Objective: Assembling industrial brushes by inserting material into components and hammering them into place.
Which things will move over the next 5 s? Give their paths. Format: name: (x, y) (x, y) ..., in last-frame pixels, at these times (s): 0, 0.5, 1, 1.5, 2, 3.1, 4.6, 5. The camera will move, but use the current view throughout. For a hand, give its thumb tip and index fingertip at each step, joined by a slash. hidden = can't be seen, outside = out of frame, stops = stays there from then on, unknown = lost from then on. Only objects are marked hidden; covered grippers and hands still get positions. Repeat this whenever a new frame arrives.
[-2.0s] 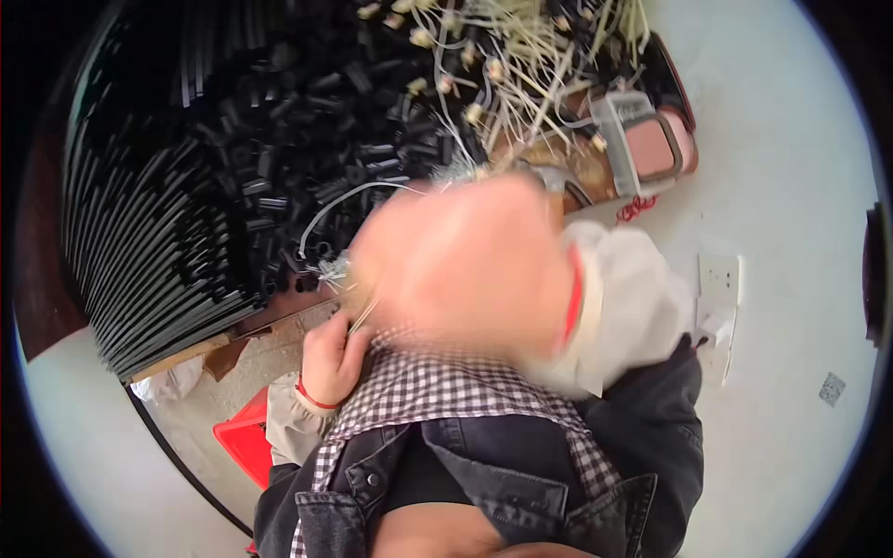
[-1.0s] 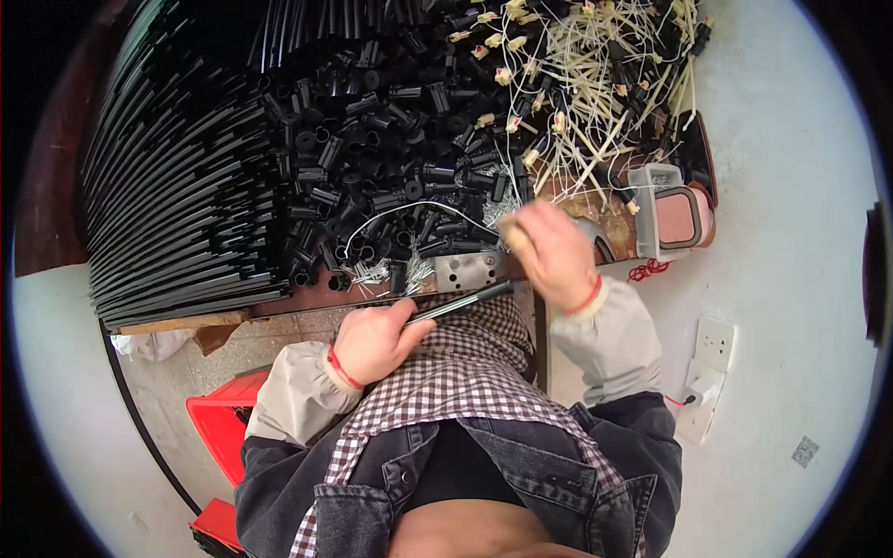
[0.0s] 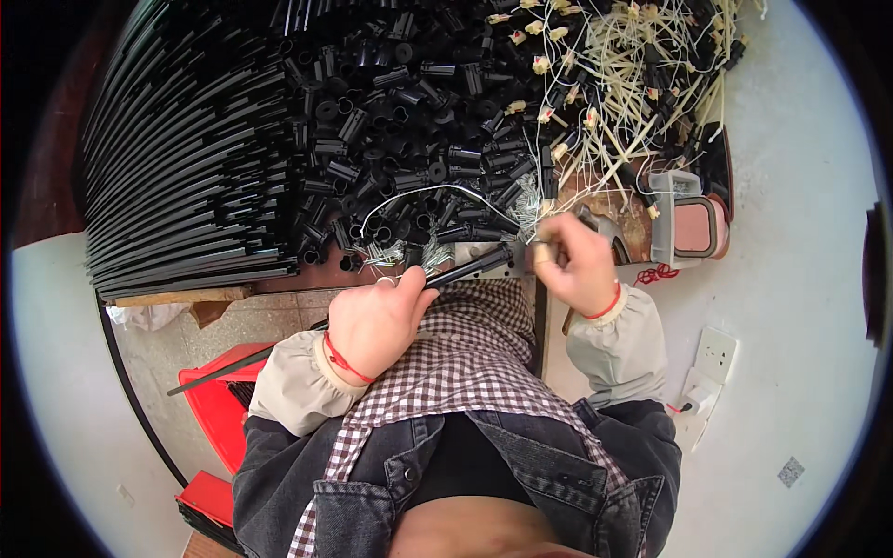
claw hammer with wooden handle: (597, 237) (597, 237) (592, 276) (614, 287) (610, 261) stops
long black tube: (366, 307) (367, 305) (378, 301) (365, 296) (535, 181) hidden hidden hidden
black plastic end cap: (494, 258) (492, 256) (499, 259) (498, 259) (726, 62) hidden hidden hidden
cream rod insert with black collar and cord: hidden hidden hidden hidden hidden (497, 270) (430, 360) (431, 383)
left hand: (422, 291)/(404, 291) (422, 290)/(403, 290) (425, 290)/(405, 288) (412, 291)/(400, 279) (360, 346)/(359, 340) (490, 285)/(501, 281) (438, 366)/(443, 338) (448, 407)/(451, 357)
right hand: (542, 259)/(541, 244) (512, 257)/(501, 238) (575, 299)/(598, 264) (590, 302)/(590, 280) (693, 123)/(691, 90) (491, 310)/(472, 303) (470, 316)/(484, 316) (446, 391)/(425, 381)

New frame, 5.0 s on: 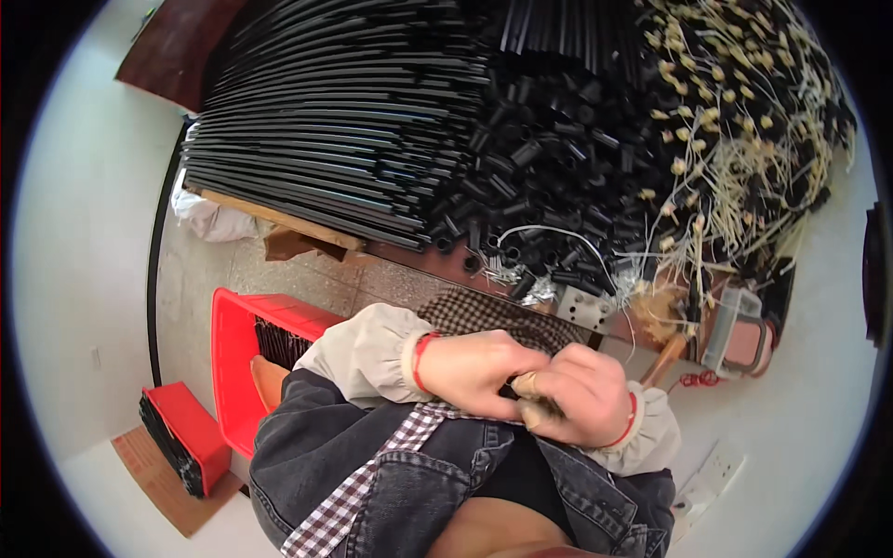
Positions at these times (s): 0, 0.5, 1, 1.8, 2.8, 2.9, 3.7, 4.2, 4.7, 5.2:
long black tube: hidden (356, 95) (459, 226) (477, 318) (468, 336) (471, 334) (484, 332) (475, 322) (476, 310) (471, 310)
black plastic end cap: hidden hidden hidden hidden hidden (619, 262) (625, 341) (583, 321) (590, 310) (593, 309)
cream rod insert with black collar and cord: (516, 386) (546, 353) (656, 338) (623, 332) (571, 319) (578, 320) (584, 343) hidden hidden hidden
left hand: (518, 414)/(538, 372) (369, 113)/(387, 92) (487, 251)/(536, 234) (525, 338)/(571, 302) (512, 352)/(512, 338) (508, 346)/(505, 334) (517, 350)/(498, 336) (511, 333)/(494, 322) (522, 316)/(508, 309) (524, 310)/(509, 306)
right hand: (527, 397)/(521, 380) (595, 371)/(599, 346) (716, 403)/(709, 362) (653, 347)/(655, 318) (636, 285)/(637, 270) (630, 269)/(630, 256) (612, 318)/(615, 339) (624, 280)/(627, 268) (623, 293)/(621, 280) (623, 301)/(621, 289)

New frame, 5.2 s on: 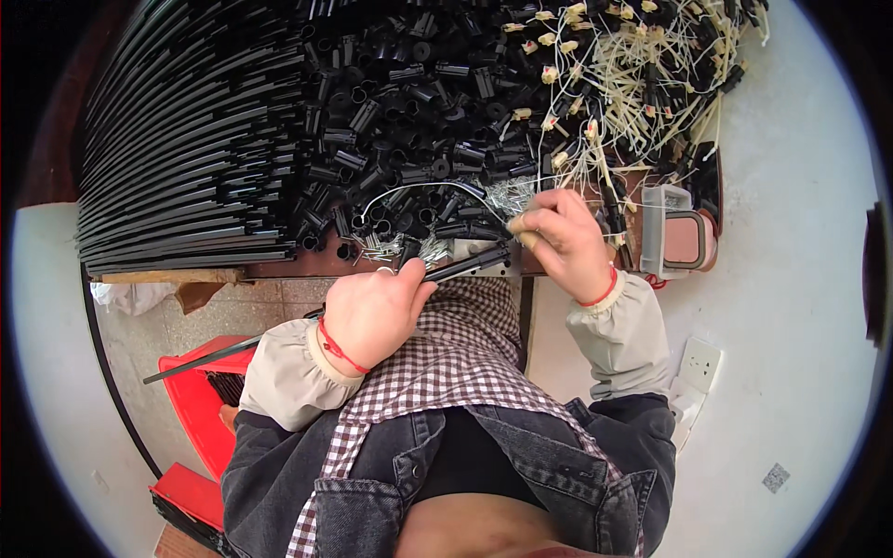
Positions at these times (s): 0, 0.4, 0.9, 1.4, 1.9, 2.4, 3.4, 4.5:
claw hammer with wooden handle: (608, 248) (608, 248) (608, 248) (613, 271) (585, 302) (607, 292) (583, 279) (583, 279)
long black tube: (363, 303) (365, 301) (368, 299) (368, 294) (354, 288) (364, 294) outside hidden
black plastic end cap: (493, 257) (494, 256) (496, 255) (492, 256) (488, 253) (497, 267) outside hidden
cream rod insert with black collar and cord: hidden hidden hidden hidden hidden hidden (665, 199) (413, 276)
right hand: (525, 236)/(517, 226) (520, 255)/(509, 245) (595, 223)/(610, 219) (575, 289)/(604, 265) (562, 327)/(573, 297) (578, 315)/(572, 294) (681, 231)/(684, 210) (425, 310)/(427, 303)

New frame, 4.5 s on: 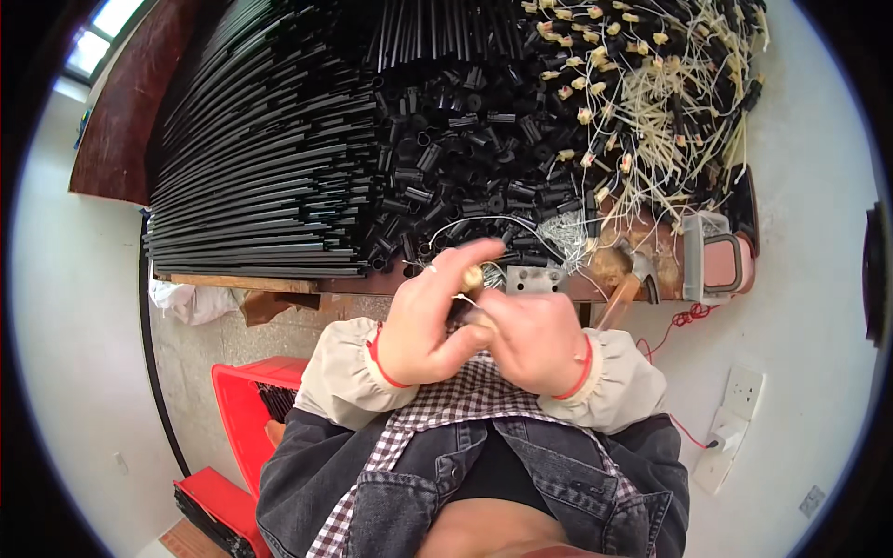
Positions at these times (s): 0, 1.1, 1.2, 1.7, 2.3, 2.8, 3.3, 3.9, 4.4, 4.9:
long black tube: hidden hidden (247, 225) (260, 253) (411, 319) (447, 331) (428, 328) (445, 353) (426, 332) (422, 317)
black plastic end cap: hidden hidden hidden hidden hidden hidden (583, 206) (557, 258) (534, 300) (536, 280)
cream rod insert with black collar and cord: (467, 290) (467, 371) (467, 368) (652, 295) (545, 322) (568, 318) (527, 282) (525, 333) hidden hidden
left hand: (483, 300)/(502, 264) (324, 263)/(324, 234) (259, 239)/(263, 212) (341, 264)/(349, 229) (471, 337)/(496, 287) (515, 336)/(513, 304) (465, 325)/(461, 312) (494, 355)/(481, 349) (470, 322)/(459, 318) (471, 311)/(459, 308)
right hand: (477, 323)/(479, 317) (504, 381)/(487, 368) (515, 383)/(498, 363) (742, 338)/(724, 304) (552, 335)/(559, 301) (539, 339)/(542, 314) (586, 212)/(586, 190) (530, 308)/(536, 302) (575, 215)/(572, 210) (559, 286)/(553, 274)

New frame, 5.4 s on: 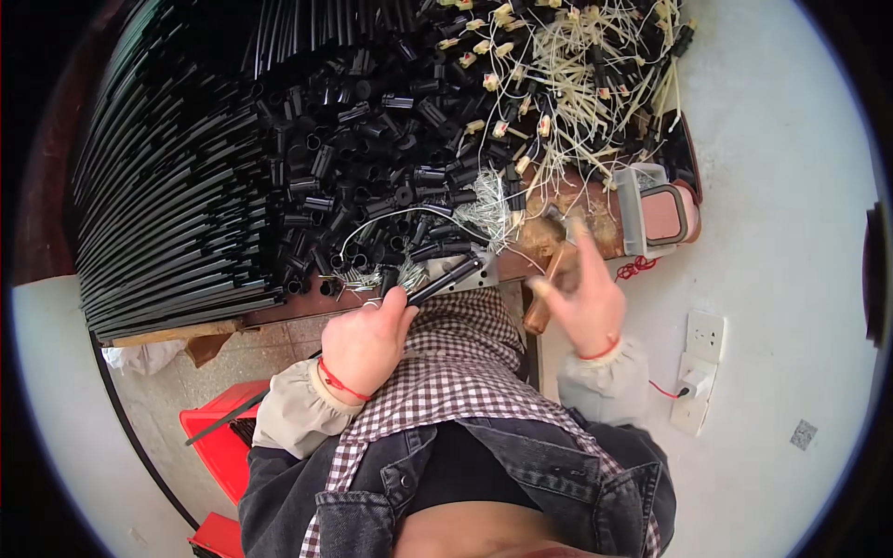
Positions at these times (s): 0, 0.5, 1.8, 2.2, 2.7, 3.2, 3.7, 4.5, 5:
claw hammer with wooden handle: (560, 265) (636, 394) (575, 262) stops
long black tube: (360, 329) (351, 319) (222, 82) outside hidden hidden hidden hidden hidden
black plastic end cap: (467, 266) (474, 270) outside outside hidden hidden hidden hidden hidden
cream rod insert with black collar and cord: hidden hidden (601, 161) (597, 164) (417, 214) (326, 373) (416, 318) (406, 383) (450, 314)
left hand: (401, 305)/(388, 306) (400, 306)/(387, 304) (210, 188)/(238, 153) (295, 22)/(279, 19) (423, 170)/(470, 169) (371, 373)/(380, 361) (402, 316)/(410, 296) (428, 398)/(427, 371) (175, 267)/(171, 243)
right hand: (546, 277)/(575, 221) (564, 359)/(572, 326) (608, 170)/(611, 151) (607, 183)/(612, 156) (435, 321)/(421, 294) (691, 187)/(688, 209) (435, 330)/(441, 321) (425, 393)/(401, 384) (518, 330)/(513, 304)

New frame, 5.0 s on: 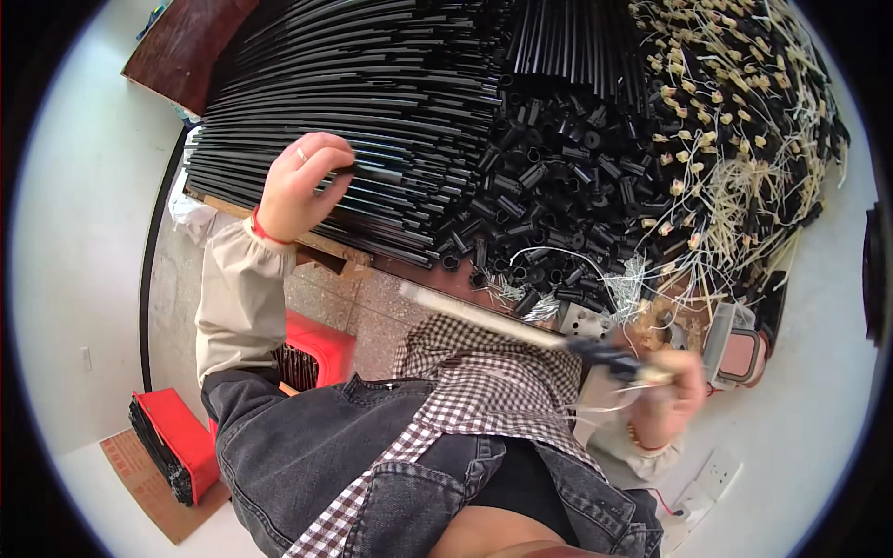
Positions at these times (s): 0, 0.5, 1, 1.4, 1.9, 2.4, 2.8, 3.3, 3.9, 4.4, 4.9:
long black tube: (300, 163) (370, 192) (478, 330) (483, 364) (479, 355) (484, 337) (482, 346) (462, 349) (493, 345) (474, 332) (472, 332)
black plastic end cap: hidden hidden hidden hidden hidden (629, 337) (594, 363) (562, 336) (598, 356) (590, 328) (584, 324)
cream rod insert with black collar and cord: (586, 350) (689, 370) (612, 339) (565, 353) (579, 351) (587, 334) (570, 364) hidden hidden hidden hidden
left hand: (342, 176)/(358, 154) (437, 230)/(468, 204) (524, 351)/(568, 320) (548, 387)/(573, 351) (513, 373)/(515, 353) (520, 350)/(510, 335) (512, 352)/(502, 344) (496, 354)/(483, 346) (529, 359)/(517, 346) (513, 336)/(516, 322) (511, 334)/(511, 322)
right hand: (630, 384)/(637, 362) (739, 430)/(736, 392) (637, 341)/(639, 324) (580, 364)/(581, 339) (613, 343)/(611, 330) (633, 337)/(616, 305) (614, 333)/(586, 326) (628, 292)/(631, 284) (640, 327)/(642, 322) (606, 334)/(610, 321) (632, 364)/(670, 333)

